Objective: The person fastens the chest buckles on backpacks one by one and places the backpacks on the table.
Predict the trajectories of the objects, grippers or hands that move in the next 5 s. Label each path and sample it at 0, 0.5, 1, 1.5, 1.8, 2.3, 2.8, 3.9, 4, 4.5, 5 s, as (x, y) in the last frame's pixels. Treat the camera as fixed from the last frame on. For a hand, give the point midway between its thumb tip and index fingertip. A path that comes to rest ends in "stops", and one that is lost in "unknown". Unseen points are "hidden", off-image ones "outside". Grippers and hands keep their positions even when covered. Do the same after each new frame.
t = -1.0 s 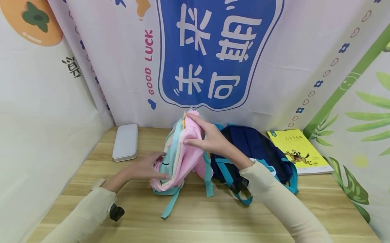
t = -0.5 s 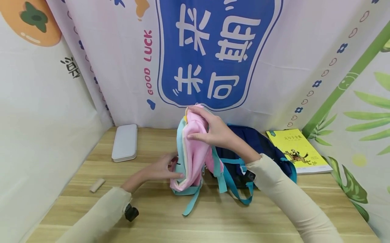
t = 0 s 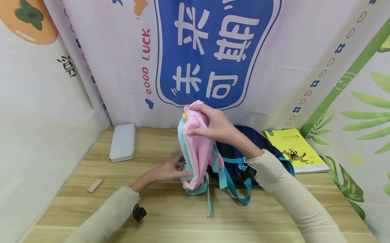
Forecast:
pink backpack with teal straps: (197, 148) (193, 148) (189, 148) (185, 148) (181, 147) (177, 146) (174, 146) (164, 149) (163, 149) (162, 153) (164, 157)
left hand: (187, 162) (173, 147) (173, 117) (169, 119) (165, 122) (161, 123) (155, 126) (141, 130) (140, 131) (136, 137) (134, 145)
right hand: (183, 120) (178, 120) (173, 121) (173, 127) (174, 131) (177, 139) (182, 146) (178, 160) (179, 162) (179, 166) (182, 167)

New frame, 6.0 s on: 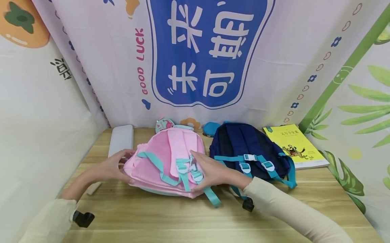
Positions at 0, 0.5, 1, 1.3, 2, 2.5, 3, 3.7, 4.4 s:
left hand: (131, 166) (131, 169) (131, 173) (130, 172) (154, 152) (181, 157) (182, 160) (168, 166) (161, 169)

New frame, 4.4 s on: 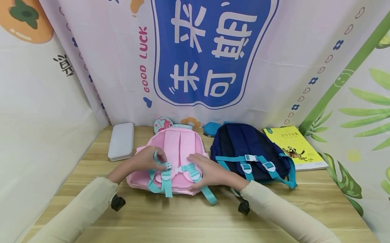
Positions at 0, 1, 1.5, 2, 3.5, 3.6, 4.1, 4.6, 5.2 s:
left hand: (161, 167) (164, 164) (165, 163) (165, 163) (166, 163) stops
right hand: (183, 171) (174, 170) (174, 170) (173, 170) (175, 163) stops

